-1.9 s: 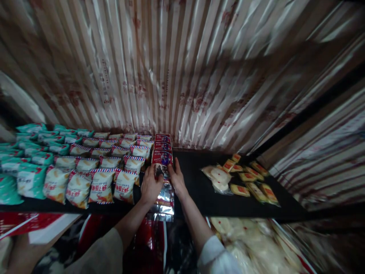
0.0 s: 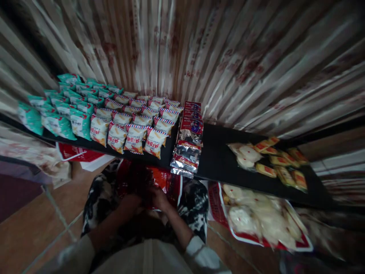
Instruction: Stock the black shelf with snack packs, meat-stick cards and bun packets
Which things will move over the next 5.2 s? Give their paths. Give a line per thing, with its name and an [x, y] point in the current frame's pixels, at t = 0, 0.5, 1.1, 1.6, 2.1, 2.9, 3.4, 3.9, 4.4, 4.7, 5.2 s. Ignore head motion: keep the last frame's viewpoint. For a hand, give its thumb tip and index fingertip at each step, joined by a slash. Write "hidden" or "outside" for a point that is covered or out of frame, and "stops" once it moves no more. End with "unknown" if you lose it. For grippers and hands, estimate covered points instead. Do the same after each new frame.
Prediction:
red and silver meat-stick packet: hidden [152, 195] [184, 184] [206, 171] [195, 142] stops
left hand: [139, 204]/[143, 205] [149, 184]/[154, 181] [172, 198]/[172, 197] [196, 174]/[196, 172] [187, 144]/[185, 133] [185, 148]/[182, 138] [188, 150]/[181, 138] [173, 176]/[176, 170] [143, 188]/[147, 188] unknown
right hand: [154, 198]/[144, 191] [160, 198]/[158, 204] [190, 198]/[182, 196] [214, 174]/[209, 165] unknown

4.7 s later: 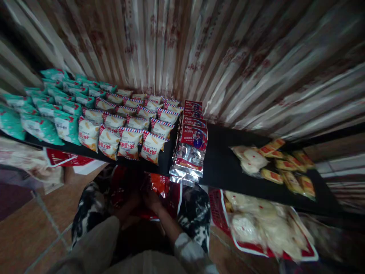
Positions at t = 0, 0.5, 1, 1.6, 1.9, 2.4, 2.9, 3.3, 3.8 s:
red and silver meat-stick packet: hidden hidden hidden [173, 200] [191, 197] [224, 129] [201, 113] [197, 114] [195, 114]
right hand: [145, 195]/[141, 191] [150, 194]/[144, 188] [152, 203]/[147, 206] [183, 205]/[178, 209] [207, 205]/[197, 191] [230, 144]/[231, 133] [208, 114]/[206, 110] [203, 114]/[203, 110] [202, 116]/[200, 113]

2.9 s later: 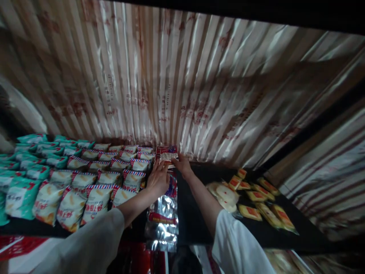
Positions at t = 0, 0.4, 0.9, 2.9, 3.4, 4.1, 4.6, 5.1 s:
red and silver meat-stick packet: hidden hidden hidden hidden outside [130, 272] [159, 240] [174, 214]
left hand: [167, 175]/[169, 164] [170, 175]/[168, 168] [169, 176]/[167, 169] outside outside outside/[109, 239] outside/[146, 269] [158, 238]/[158, 221]
right hand: [173, 158]/[172, 155] [170, 158]/[170, 154] [170, 160]/[169, 157] outside outside outside outside [187, 237]/[186, 215]

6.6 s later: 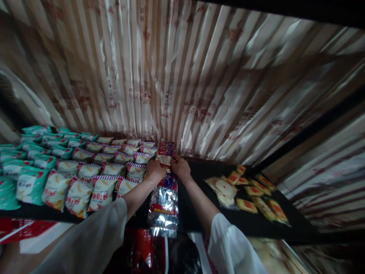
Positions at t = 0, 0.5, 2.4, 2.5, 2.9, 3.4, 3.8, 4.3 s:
red and silver meat-stick packet: hidden hidden hidden hidden outside outside [159, 225] [174, 177]
left hand: [163, 167]/[162, 166] [165, 169]/[164, 165] outside outside outside outside/[119, 268] [138, 228]/[136, 198] [163, 189]/[168, 179]
right hand: [173, 160]/[172, 157] [175, 161]/[173, 158] [118, 262]/[114, 266] [118, 261]/[115, 265] outside outside [172, 232]/[169, 236] [184, 177]/[180, 175]

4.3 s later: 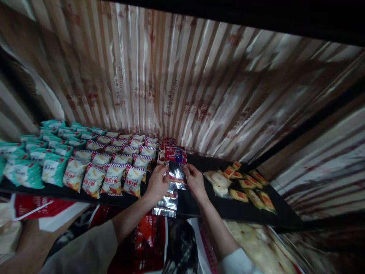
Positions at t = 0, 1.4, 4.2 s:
red and silver meat-stick packet: [175, 166] [169, 164] [164, 163]
left hand: [166, 175]/[170, 167] [167, 174]/[163, 163] [105, 243]/[110, 244]
right hand: [184, 166]/[181, 165] [178, 164]/[176, 160] [119, 254]/[122, 258]

